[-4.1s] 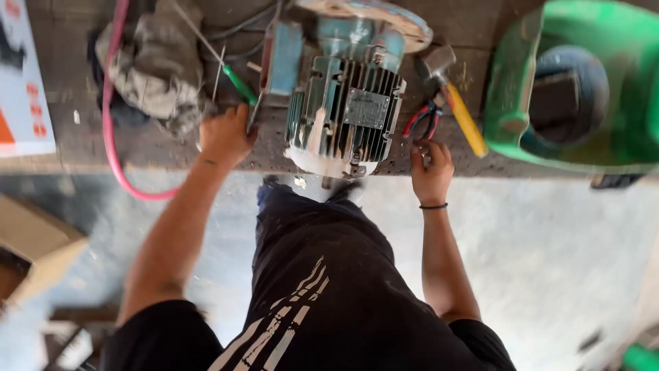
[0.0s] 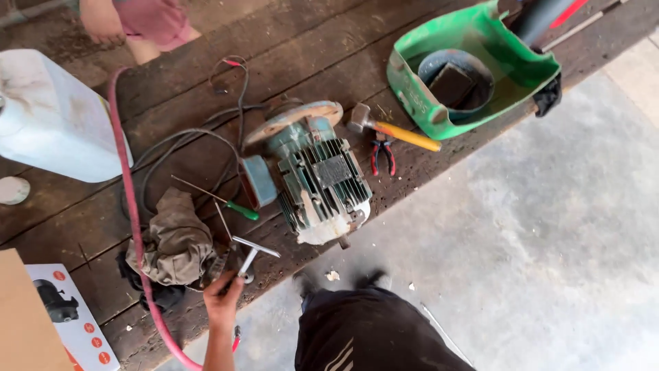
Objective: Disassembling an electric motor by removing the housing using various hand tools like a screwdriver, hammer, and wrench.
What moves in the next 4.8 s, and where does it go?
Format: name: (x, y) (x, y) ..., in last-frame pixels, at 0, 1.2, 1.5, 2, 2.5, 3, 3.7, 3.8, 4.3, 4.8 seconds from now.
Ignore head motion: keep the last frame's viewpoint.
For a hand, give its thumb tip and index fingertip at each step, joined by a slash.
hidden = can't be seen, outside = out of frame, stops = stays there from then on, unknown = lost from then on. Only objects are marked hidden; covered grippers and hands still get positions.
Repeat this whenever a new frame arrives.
T-handle socket wrench: (247, 262) (370, 261) (370, 259) (368, 257) (371, 258) (351, 276) (210, 282) (208, 281) (211, 273) (213, 265)
green-handled screwdriver: (223, 202) (223, 202) (223, 202) (223, 202) (223, 202) (223, 202) (223, 202) (223, 202) (223, 202) (252, 222)
left hand: (241, 282)/(238, 273) (358, 238)/(369, 232) (361, 238)/(371, 233) (359, 235)/(373, 236) (358, 235)/(372, 238) (329, 259)/(331, 255) (237, 236)/(224, 231) (241, 232)/(223, 228) (229, 230)/(205, 212) (255, 233)/(261, 222)
right hand: (584, 206)/(591, 123) (383, 287)/(371, 272) (387, 285)/(371, 267) (383, 282)/(369, 264) (382, 278)/(372, 263) (375, 303)/(370, 281) (395, 312)/(388, 297) (393, 309)/(387, 294) (379, 309)/(375, 291) (371, 302)/(363, 287)

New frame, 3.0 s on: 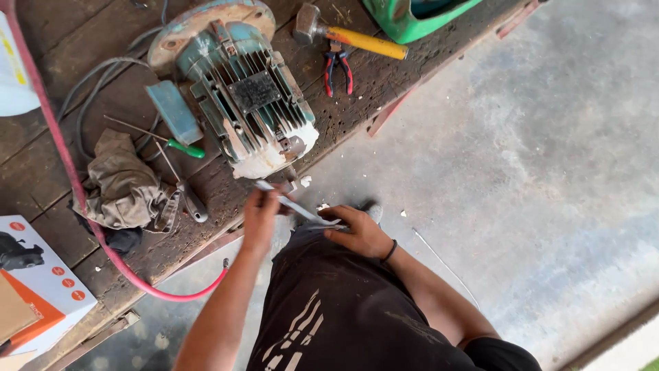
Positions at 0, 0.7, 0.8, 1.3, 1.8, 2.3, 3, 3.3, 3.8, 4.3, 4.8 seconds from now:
T-handle socket wrench: (297, 207) (160, 222) (160, 220) (162, 212) (164, 204) stops
green-handled screwdriver: (165, 140) (165, 140) (165, 140) (165, 140) (193, 158) (322, 214) (295, 219) (287, 220) (284, 220) (282, 222) (289, 219)
left hand: (276, 191)/(282, 187) (186, 174)/(172, 170) (193, 170)/(174, 167) (180, 168)/(150, 151) (200, 169)/(203, 157) (312, 223)/(323, 213) (296, 117)/(307, 98) (300, 111)/(307, 99) (301, 109)/(306, 101) stops
right hand: (325, 232)/(321, 211) (355, 240)/(351, 226) (353, 237)/(349, 223) (338, 237)/(336, 220) (319, 232)/(313, 218) (331, 233)/(324, 202) (289, 252)/(300, 225) (278, 250)/(293, 224) (274, 244)/(289, 221) (271, 239)/(288, 216) (282, 240)/(295, 219)

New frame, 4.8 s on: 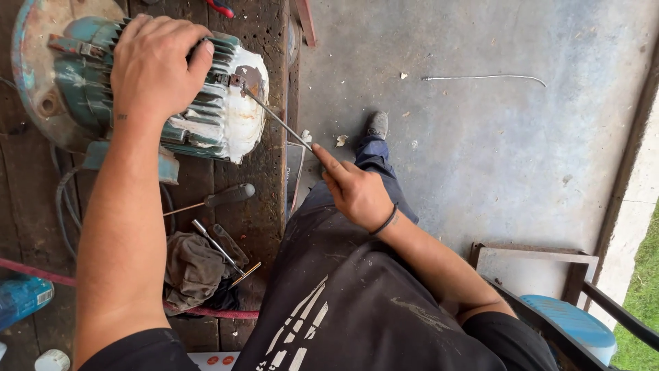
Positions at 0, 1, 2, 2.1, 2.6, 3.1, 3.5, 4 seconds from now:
green-handled screwdriver: (313, 153) (306, 149) (305, 167) (318, 153) (314, 140) (315, 146) (325, 153) (322, 142)
right hand: (327, 176)/(319, 148) (319, 174)/(311, 145) (322, 187)/(310, 162) (333, 174)/(323, 148) (329, 166)/(317, 135) (331, 174)/(320, 143) (335, 165)/(319, 147) (336, 166)/(324, 137)

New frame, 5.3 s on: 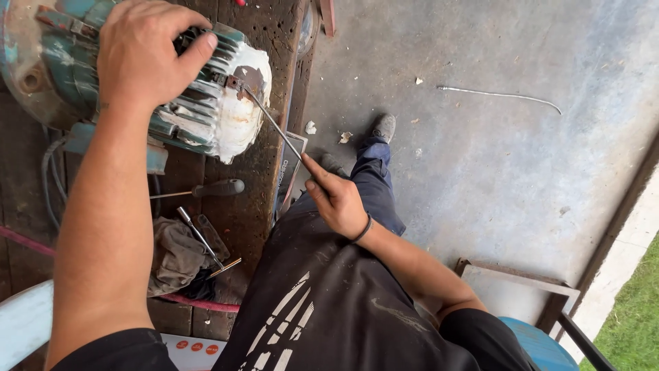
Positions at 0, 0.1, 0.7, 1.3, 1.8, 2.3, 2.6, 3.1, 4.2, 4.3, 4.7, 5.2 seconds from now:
T-handle socket wrench: (202, 239) (202, 239) (202, 239) (202, 239) (202, 239) (202, 239) (202, 239) (202, 239) hidden hidden (196, 238) (281, 182)
green-handled screwdriver: (305, 164) (306, 161) (328, 119) (315, 175) (313, 161) (314, 160) (316, 152) (314, 162) (244, 196) (221, 179) (175, 168) (175, 168)
left hand: (213, 36)/(204, 26) (223, 43)/(207, 21) (255, 127)/(271, 52) (294, 174)/(307, 153) (320, 157)/(311, 126) (324, 137)/(305, 138) (328, 119)/(302, 132) (328, 129)/(299, 140) (160, 213)/(132, 204) (160, 223)/(149, 220) (217, 221)/(199, 222) (284, 160)/(288, 152)
right hand: (309, 184)/(306, 156) (311, 183)/(308, 156) (358, 139)/(341, 115) (331, 195)/(318, 168) (328, 185)/(319, 155) (327, 189)/(315, 157) (322, 183)/(315, 150) (314, 188)/(306, 154) (262, 206)/(254, 195) (245, 199)/(227, 181) (303, 194)/(294, 188) (345, 201)/(299, 165)

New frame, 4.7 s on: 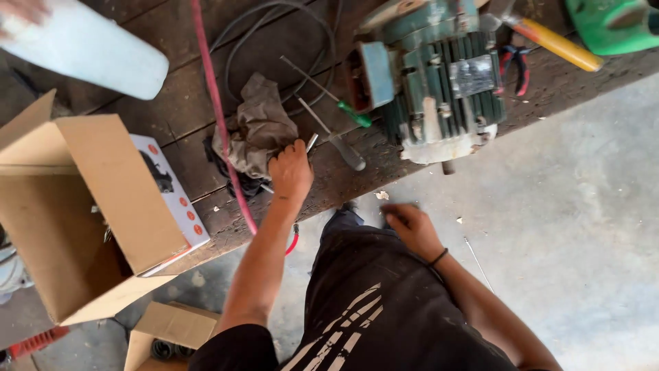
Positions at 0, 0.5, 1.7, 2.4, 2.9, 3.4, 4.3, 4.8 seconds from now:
T-handle socket wrench: (299, 160) (456, 221) (495, 199) (496, 191) (501, 193) (490, 189) (480, 183) (475, 188)
left hand: (306, 160)/(300, 149) (444, 203)/(447, 200) (487, 169)/(487, 164) (485, 164)/(495, 162) (488, 163)/(501, 159) (479, 100)/(479, 93) (503, 114)/(503, 86) (504, 118)/(504, 93)
right hand: (386, 217)/(383, 207) (437, 261)/(428, 208) (496, 217)/(463, 194) (485, 217)/(471, 194) (487, 215)/(475, 194) (479, 220)/(476, 197) (485, 213)/(472, 197) (486, 211)/(470, 202)

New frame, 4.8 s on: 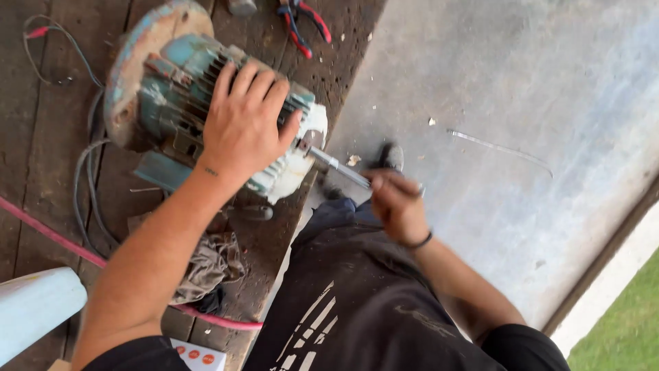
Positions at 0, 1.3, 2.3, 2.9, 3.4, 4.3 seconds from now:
T-handle socket wrench: (348, 173) (345, 175) (250, 251) (250, 251) (238, 259) (248, 261)
green-handled screwdriver: (144, 190) (144, 190) (218, 193) (179, 199) (349, 275) (387, 229)
left hand: (302, 110)/(283, 86) (287, 152)/(310, 139) (306, 136)/(306, 128) (290, 156)/(293, 148) (275, 234)/(279, 229) (326, 141)/(344, 133)
right hand: (377, 180)/(363, 179) (369, 188)/(372, 192) (246, 209)/(238, 203) (221, 186)/(215, 181) (377, 230)/(365, 228) (399, 216)/(383, 197)

